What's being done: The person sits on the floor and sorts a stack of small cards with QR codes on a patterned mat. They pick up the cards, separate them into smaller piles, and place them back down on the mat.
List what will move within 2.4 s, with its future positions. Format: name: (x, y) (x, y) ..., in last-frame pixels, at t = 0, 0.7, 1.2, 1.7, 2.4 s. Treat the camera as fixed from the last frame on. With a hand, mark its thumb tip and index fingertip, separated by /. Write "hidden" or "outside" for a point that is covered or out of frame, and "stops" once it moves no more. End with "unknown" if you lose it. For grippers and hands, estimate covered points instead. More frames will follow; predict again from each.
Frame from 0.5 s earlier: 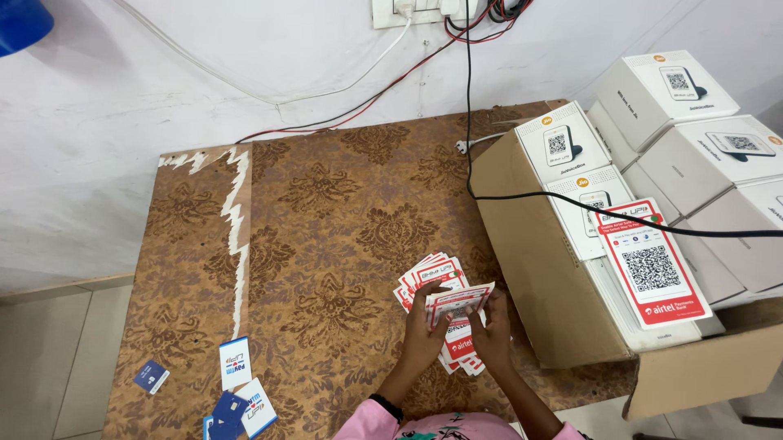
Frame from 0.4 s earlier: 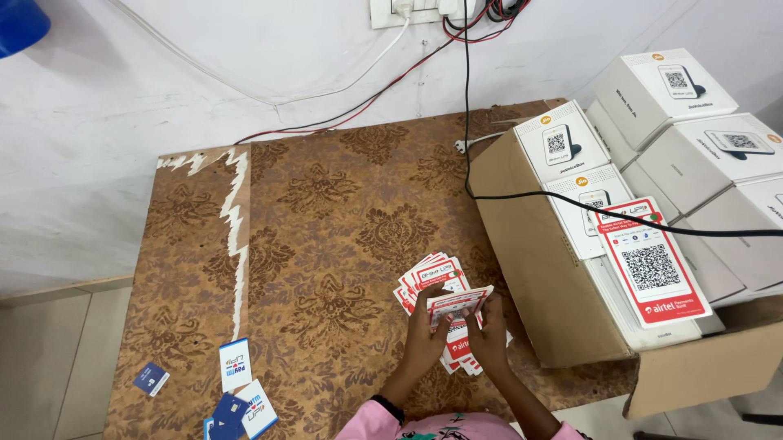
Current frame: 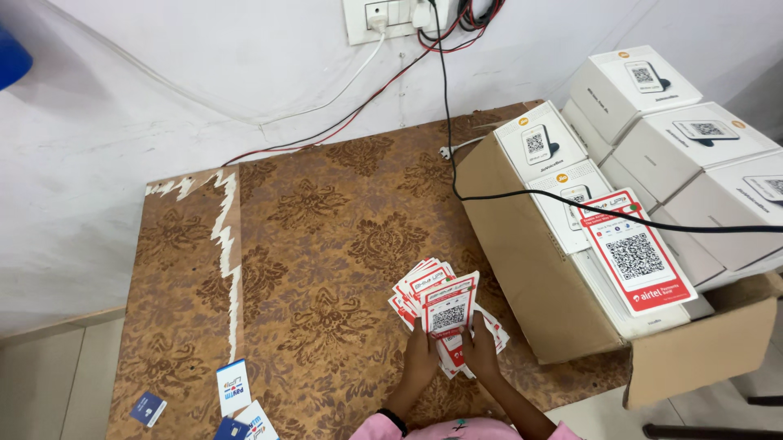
small stack of red and white Airtel QR cards: (449, 313) (536, 282) (654, 247) stops
left hand: (432, 332)/(419, 313) (515, 323)/(494, 283) (628, 292)/(605, 248) (646, 301)/(617, 258) (640, 314)/(607, 266)
right hand: (460, 324)/(465, 318) (572, 314)/(577, 290) (697, 280)/(703, 264) (658, 296)/(674, 272) (650, 298)/(665, 278)

